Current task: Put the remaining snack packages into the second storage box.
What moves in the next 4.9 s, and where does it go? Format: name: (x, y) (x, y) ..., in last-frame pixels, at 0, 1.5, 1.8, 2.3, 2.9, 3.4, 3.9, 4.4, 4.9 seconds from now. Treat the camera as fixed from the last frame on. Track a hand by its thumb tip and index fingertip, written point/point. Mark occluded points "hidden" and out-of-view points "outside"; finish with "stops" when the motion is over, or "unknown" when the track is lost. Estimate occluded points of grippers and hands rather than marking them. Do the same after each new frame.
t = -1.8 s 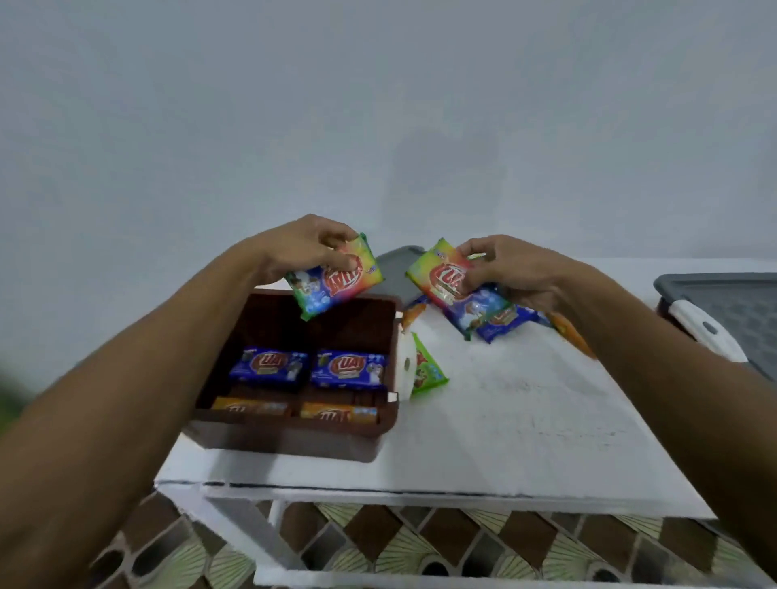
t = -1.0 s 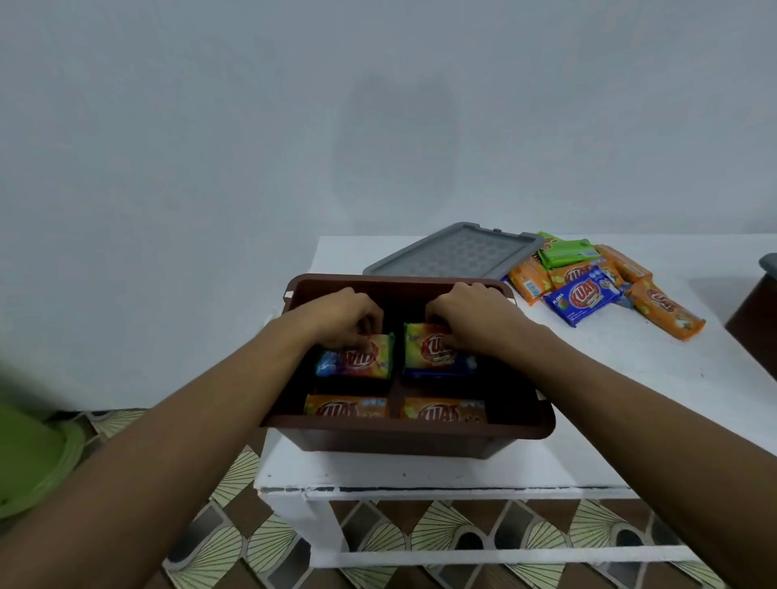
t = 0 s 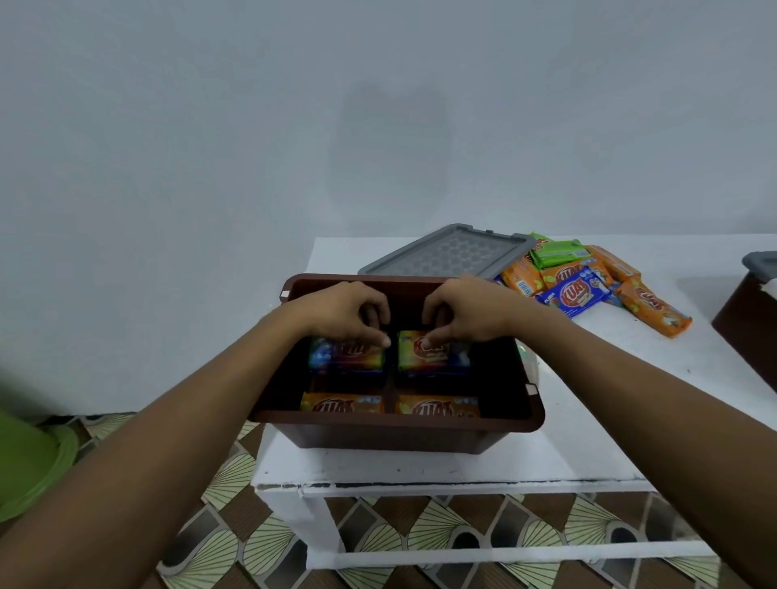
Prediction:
rainbow snack package: (347, 353) (364, 347) stops
blue snack package: (574, 293) (579, 310) (578, 305) (508, 244) (355, 389) (347, 397) stops
orange snack package: (654, 307) (642, 314) (644, 317) (596, 267) (452, 373) (440, 399) stops
left hand: (389, 342)/(389, 325) (593, 302)/(567, 289) (593, 291)/(574, 288) (516, 218)/(521, 224) (376, 377)/(381, 375) (367, 383)/(376, 388) (443, 290)/(451, 298) (583, 248)/(580, 257) (582, 286)/(569, 265)
right hand: (422, 341)/(424, 324) (630, 296)/(647, 293) (646, 282)/(638, 284) (590, 228)/(577, 243) (413, 350)/(413, 358) (406, 372)/(411, 386) (508, 270)/(488, 283) (651, 271)/(636, 279) (637, 274)/(622, 271)

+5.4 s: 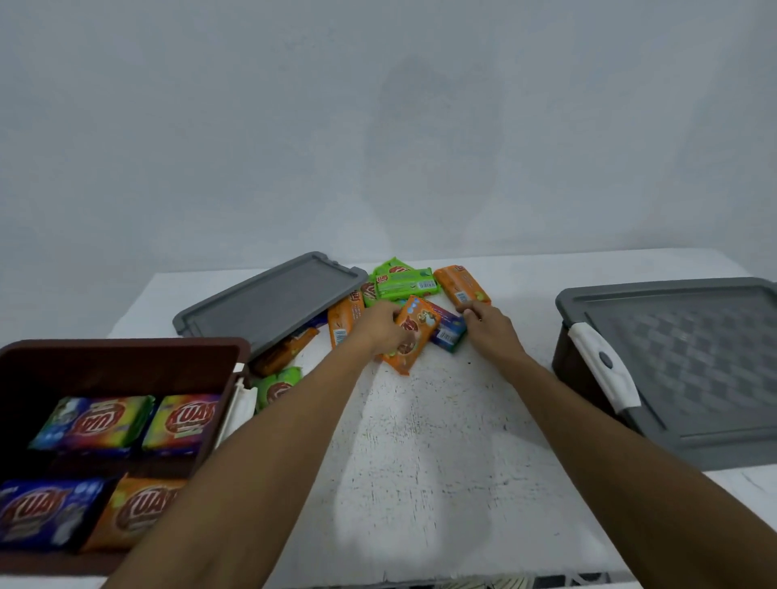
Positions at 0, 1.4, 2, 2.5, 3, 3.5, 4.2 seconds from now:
orange snack package: (409, 334) (133, 341) (81, 425) (71, 428) (66, 426) (74, 417) (74, 417)
rainbow snack package: (446, 327) (257, 340) (197, 424) (187, 422) (186, 419) stops
left hand: (420, 334)/(410, 330) (136, 323)/(159, 315) (87, 416)/(109, 407) (85, 431)/(104, 403) (91, 415)/(109, 390) (271, 328)/(271, 330) (389, 341)/(372, 323)
right hand: (470, 306)/(461, 307) (220, 318)/(232, 323) (150, 420)/(157, 412) (135, 453)/(151, 410) (141, 410)/(154, 393) (374, 364)/(369, 371) (455, 319)/(460, 293)

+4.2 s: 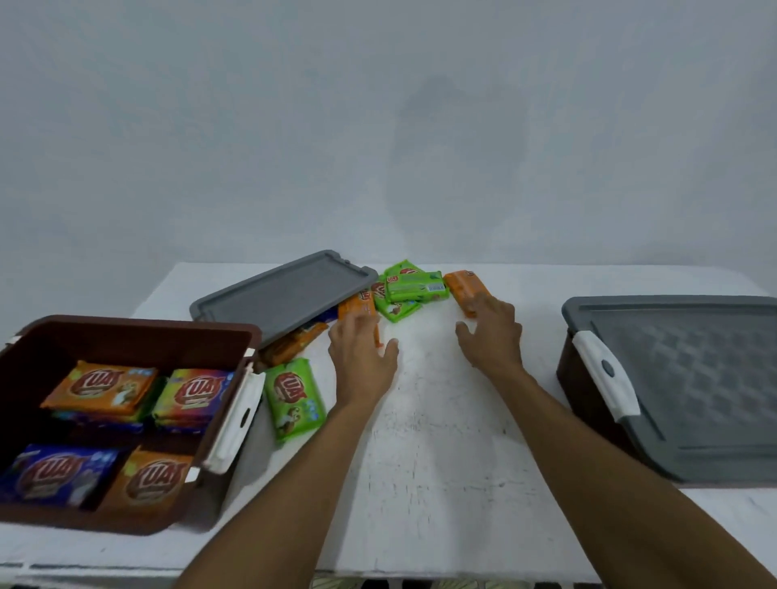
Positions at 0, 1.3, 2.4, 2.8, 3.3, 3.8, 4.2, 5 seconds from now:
orange snack package: (358, 313) (387, 330) (37, 450) (47, 457) (44, 465) stops
orange snack package: (467, 293) (450, 345) (154, 449) (154, 468) stops
green snack package: (415, 287) (415, 287) (415, 287) (415, 287) (415, 287) (415, 287) (409, 286) (447, 320)
left hand: (395, 338)/(380, 321) (388, 310)/(391, 319) (54, 447)/(81, 437) (56, 458)/(100, 447) (144, 359)/(160, 364) (364, 300)/(365, 304) (352, 297)/(358, 308) (393, 318)/(400, 309)
right hand: (461, 322)/(468, 297) (455, 327)/(456, 327) (149, 424)/(145, 414) (151, 448)/(157, 443) (285, 324)/(264, 338) (458, 317)/(439, 320) (429, 297)/(420, 285) (443, 332)/(460, 300)

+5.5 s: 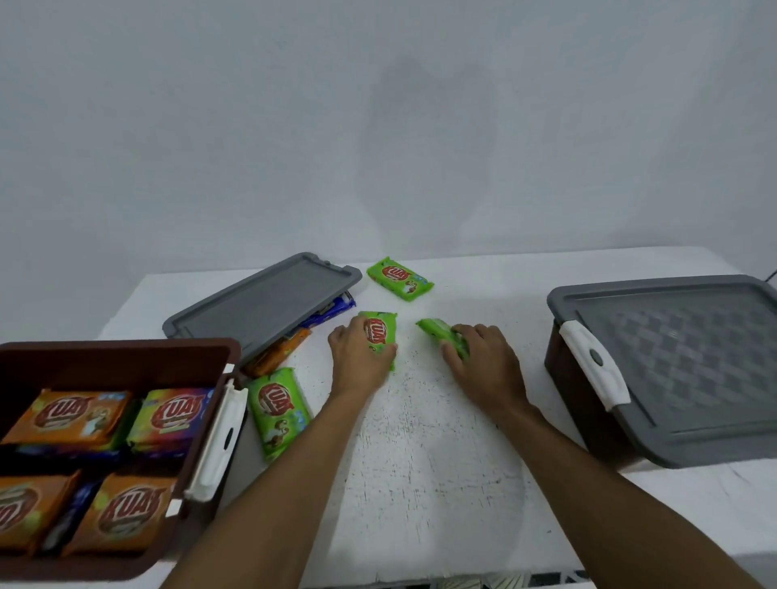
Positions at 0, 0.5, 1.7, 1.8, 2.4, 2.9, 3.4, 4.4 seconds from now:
gray box lid: (262, 307) (262, 307) (262, 307) (262, 307) (262, 307) (265, 303) (375, 321) (430, 362)
green snack package: (378, 336) (382, 337) (56, 423) (61, 422) (54, 425) stops
green snack package: (444, 336) (436, 318) (192, 413) (194, 414) (193, 421) stops
left hand: (395, 345)/(370, 319) (385, 335)/(384, 325) (82, 405)/(98, 391) (84, 401)/(103, 384) (183, 290)/(183, 295) (198, 266)/(185, 287) (302, 240)/(297, 262) (323, 310)/(329, 284)
right hand: (448, 343)/(457, 330) (456, 301)/(448, 318) (157, 398)/(156, 382) (160, 397)/(162, 380) (293, 285)/(293, 293) (300, 255)/(321, 250) (421, 275)/(456, 289) (408, 277)/(418, 268)

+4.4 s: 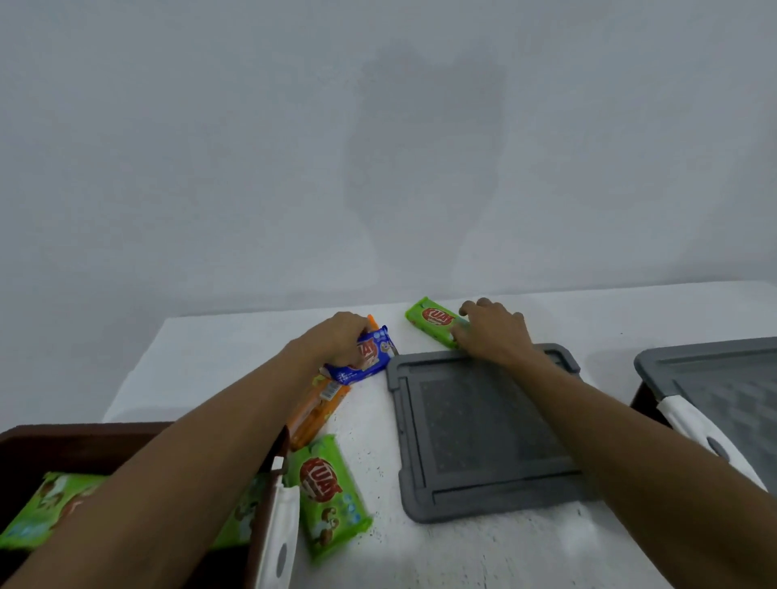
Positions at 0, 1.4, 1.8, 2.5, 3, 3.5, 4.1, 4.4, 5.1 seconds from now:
green snack package: (437, 322) (149, 502) outside outside outside stops
blue snack package: (362, 356) (40, 470) outside outside outside stops
rainbow snack package: (268, 385) (268, 385) (268, 385) (268, 385) (268, 385) (268, 385) (276, 386) (278, 386) (179, 317)
orange snack package: (371, 323) (371, 323) (371, 323) (371, 323) (371, 323) (371, 323) (355, 342) (363, 339) (323, 320)
left hand: (363, 363)/(366, 331) (49, 458)/(97, 443) outside/(77, 579) outside outside/(63, 583) (231, 355)/(234, 362) (289, 379)/(279, 362) (291, 377)/(283, 364) (192, 299)/(203, 294)
right hand: (456, 325)/(463, 313) (146, 477)/(144, 484) outside outside outside/(133, 588) (321, 357)/(313, 358) (348, 354)/(343, 322) (344, 347)/(349, 322) (290, 313)/(297, 322)

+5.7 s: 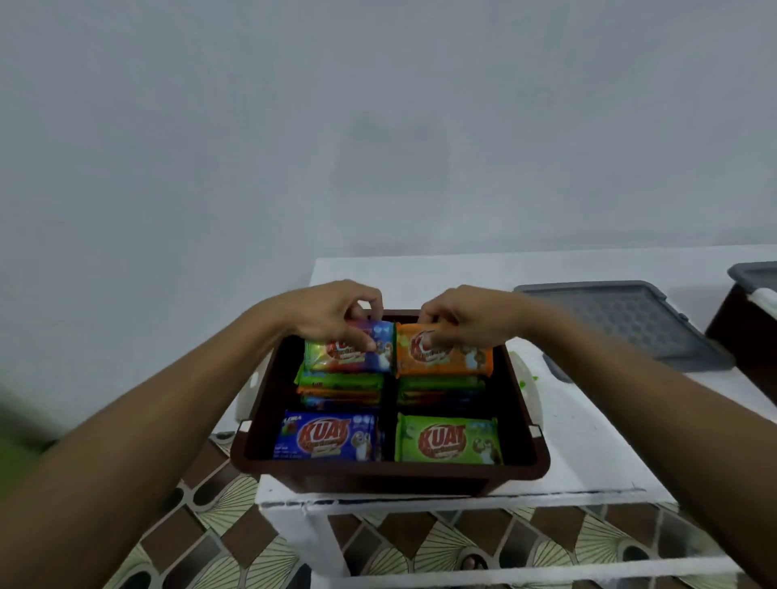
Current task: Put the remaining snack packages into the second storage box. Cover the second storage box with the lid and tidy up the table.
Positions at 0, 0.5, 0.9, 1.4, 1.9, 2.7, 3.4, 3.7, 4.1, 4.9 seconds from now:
brown storage box: (391, 403) (391, 403) (391, 403) (391, 403) (391, 403) (391, 403) (391, 403) (391, 403) (391, 403) (434, 362)
rainbow snack package: (350, 349) (347, 366) (358, 363) stops
orange snack package: (444, 350) (443, 367) (436, 364) stops
orange snack package: (466, 305) (466, 305) (466, 305) (465, 313) (454, 279) (404, 237) (335, 412) (322, 435) stops
green snack package: (510, 362) (510, 362) (510, 362) (503, 360) (500, 333) (502, 280) (453, 421) (450, 438) stops
left hand: (375, 349)/(371, 328) (368, 347)/(372, 337) (444, 274)/(442, 278) (493, 313)/(465, 299) (475, 267)/(454, 282) (414, 219)/(415, 223) (367, 403)/(371, 394) (352, 429)/(369, 416) (355, 379)/(352, 384) (396, 285)/(384, 285)
right hand: (422, 338)/(429, 338) (430, 346)/(432, 334) (524, 313)/(526, 316) (497, 344)/(506, 342) (497, 314)/(501, 315) (489, 268)/(492, 268) (432, 407)/(419, 395) (428, 421)/(418, 413) (424, 376)/(425, 378) (488, 283)/(491, 282)

